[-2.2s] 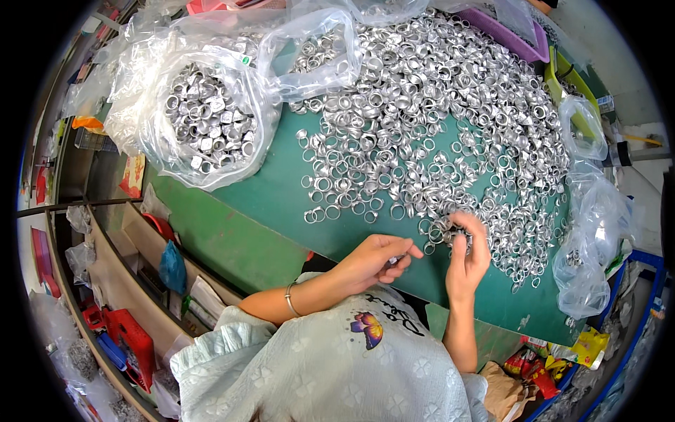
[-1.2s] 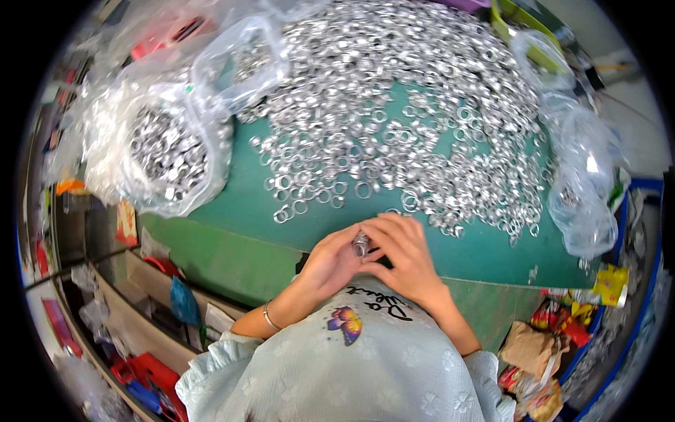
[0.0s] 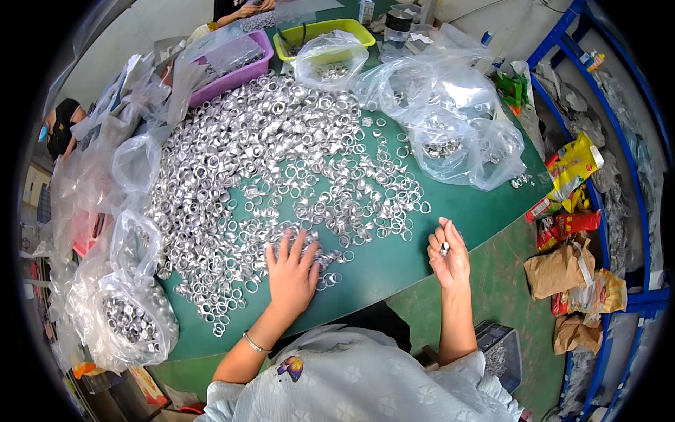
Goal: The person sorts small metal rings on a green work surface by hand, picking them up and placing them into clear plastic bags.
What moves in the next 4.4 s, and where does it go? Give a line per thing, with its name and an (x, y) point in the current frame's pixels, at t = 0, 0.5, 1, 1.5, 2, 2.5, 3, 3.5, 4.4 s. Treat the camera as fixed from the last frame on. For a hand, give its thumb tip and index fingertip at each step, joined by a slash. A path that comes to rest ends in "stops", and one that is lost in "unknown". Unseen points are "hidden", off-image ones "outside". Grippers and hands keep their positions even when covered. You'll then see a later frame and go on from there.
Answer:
small bunch of silver rings: (444, 248) (442, 224) (441, 235) hidden hidden hidden hidden hidden hidden
silver ring: hidden hidden hidden hidden hidden (328, 254) (400, 246) (358, 293) (373, 262)
left hand: (314, 266)/(315, 244) (308, 263)/(308, 242) (308, 263)/(307, 240) (307, 263)/(308, 240) (351, 273)/(360, 249) (294, 245)/(300, 225) (307, 270)/(314, 256) (356, 302)/(358, 282) (348, 275)/(354, 267)
right hand: (451, 222)/(437, 220) (453, 232)/(442, 203) (446, 235)/(436, 218) (452, 158)/(460, 143) (371, 252)/(384, 220) (339, 271)/(331, 254) (394, 238)/(390, 238) (355, 286)/(344, 290) (374, 260)/(368, 264)

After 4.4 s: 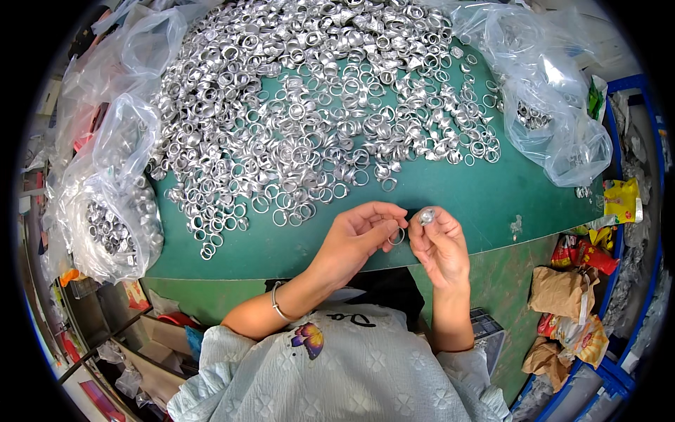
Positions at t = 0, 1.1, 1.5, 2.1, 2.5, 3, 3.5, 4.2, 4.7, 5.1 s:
silver ring: (397, 235) (367, 230) (358, 228) (353, 212) (354, 214) (362, 224) hidden hidden hidden hidden
silver ring: hidden hidden (397, 159) (406, 202) (396, 208) (405, 213) hidden hidden hidden hidden
left hand: (393, 224)/(403, 215) (372, 229)/(386, 215) (372, 230)/(380, 218) (356, 221)/(368, 178) (349, 218)/(364, 174) (358, 228)/(372, 185) (388, 238)/(403, 204) (357, 208)/(370, 183) (352, 185)/(373, 193) (351, 218)/(367, 224)
right hand: (430, 215)/(421, 218) (416, 207)/(416, 201) (389, 161)/(399, 147) (403, 212)/(395, 190) (393, 217)/(384, 193) (394, 216)/(388, 199) (397, 207)/(390, 197) (431, 150)/(424, 155) (349, 209)/(346, 197) (368, 158)/(367, 134)

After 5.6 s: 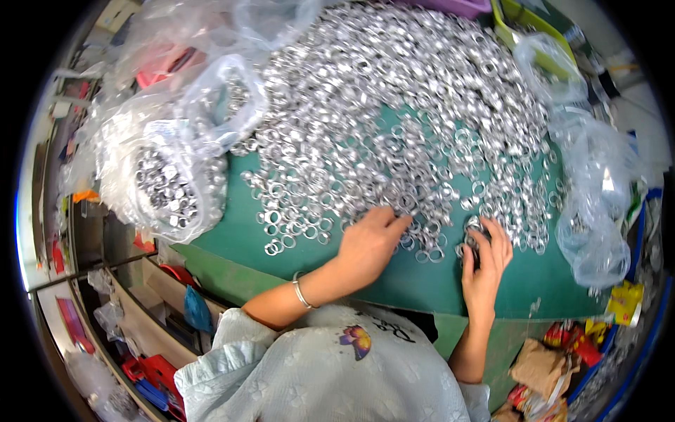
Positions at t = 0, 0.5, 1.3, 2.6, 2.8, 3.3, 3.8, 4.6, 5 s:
small bunch of silver signet rings: hidden hidden (381, 235) hidden hidden hidden (349, 254) (337, 283) (335, 269)
left hand: (399, 234)/(407, 219) (391, 227)/(395, 216) (381, 233)/(387, 230) (345, 245)/(368, 228) (360, 243)/(384, 230) (365, 244)/(375, 231) (373, 250)/(380, 229) (354, 255)/(358, 274) (352, 264)/(365, 271)
right hand: (469, 248)/(473, 234) (440, 242)/(443, 227) (418, 233)/(422, 210) (447, 231)/(453, 227) (438, 198)/(442, 191) (390, 213)/(402, 211) (413, 222)/(410, 222) (411, 239)/(416, 226) (371, 214)/(369, 202)

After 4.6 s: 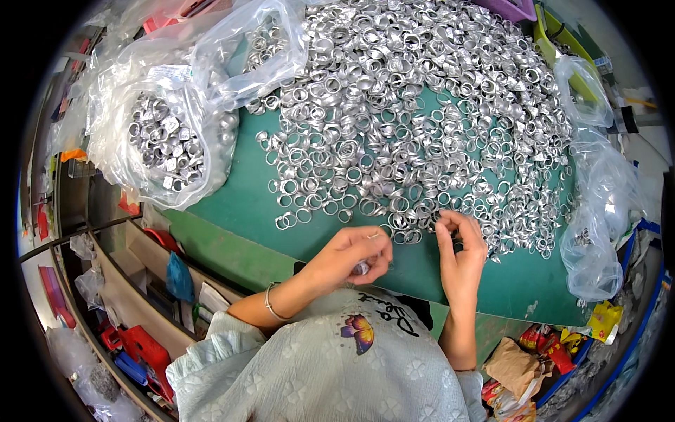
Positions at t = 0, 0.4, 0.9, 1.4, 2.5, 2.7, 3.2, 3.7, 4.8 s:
small bunch of silver signet rings: (361, 268) (352, 250) (353, 236) (354, 245) (361, 252) (357, 255) (355, 249) (354, 244) (351, 254)
silver signet ring: hidden hidden (402, 222) (394, 230) (397, 245) (418, 242) hidden hidden (397, 263)
left hand: (382, 239)/(384, 260) (372, 247)/(384, 256) (386, 233)/(393, 210) (384, 237)/(391, 223) (393, 256)/(401, 230) (391, 250)/(399, 226) (371, 221)/(386, 220) (375, 237)/(388, 225) (384, 257)/(396, 229)
right hand: (436, 227)/(443, 215) (399, 196)/(399, 183) (415, 220)/(413, 216) (408, 232)/(410, 223) (405, 235)/(394, 229) (422, 226)/(412, 220) (404, 193)/(413, 194) (395, 183)/(398, 178) (398, 242)/(382, 235)

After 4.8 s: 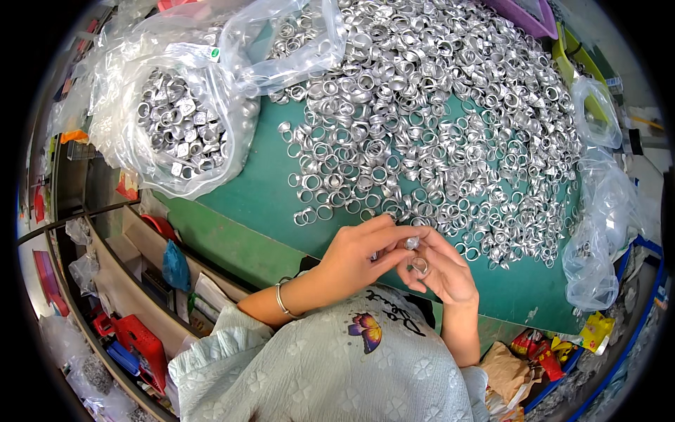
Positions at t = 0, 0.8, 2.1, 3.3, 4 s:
small bunch of silver signet rings: (373, 255) (366, 239) (347, 231) (354, 246) (348, 243)
silver signet ring: (411, 243) (411, 227) hidden hidden hidden
left hand: (405, 259)/(420, 233) (404, 245)/(411, 217) (380, 225)/(388, 211) (382, 234)/(391, 220) (376, 231)/(383, 217)
right hand: (422, 245)/(406, 238) (423, 225)/(414, 228) (422, 182)/(416, 196) (398, 187)/(406, 189) (391, 188)/(397, 187)

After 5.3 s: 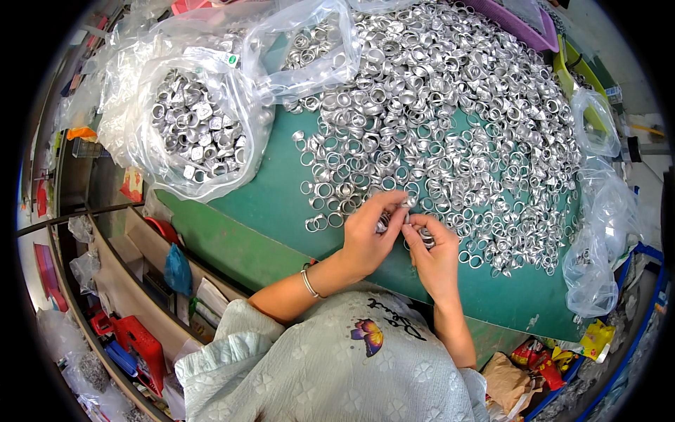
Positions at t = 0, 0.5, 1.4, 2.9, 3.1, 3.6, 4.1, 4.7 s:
small bunch of silver signet rings: (382, 223) hidden hidden (387, 223) (388, 227) (391, 239) (393, 243) (402, 263)
silver signet ring: hidden (426, 226) hidden (436, 224) (435, 228) (439, 241) (439, 249) (442, 270)
silver signet ring: hidden hidden hidden (422, 223) (424, 228) (429, 242) (428, 243) hidden
left hand: (397, 205)/(400, 194) (394, 218)/(403, 215) (394, 191)/(401, 179) (415, 228)/(428, 212) (418, 234)/(430, 218) (425, 247)/(432, 226) (422, 249)/(434, 230) (431, 270)/(442, 246)
right hand: (405, 229)/(408, 223) (440, 224)/(429, 231) (445, 221)/(445, 217) (443, 233)/(436, 227) (439, 239)/(434, 232) (427, 253)/(424, 243) (420, 259)/(424, 247) (452, 244)/(438, 260)

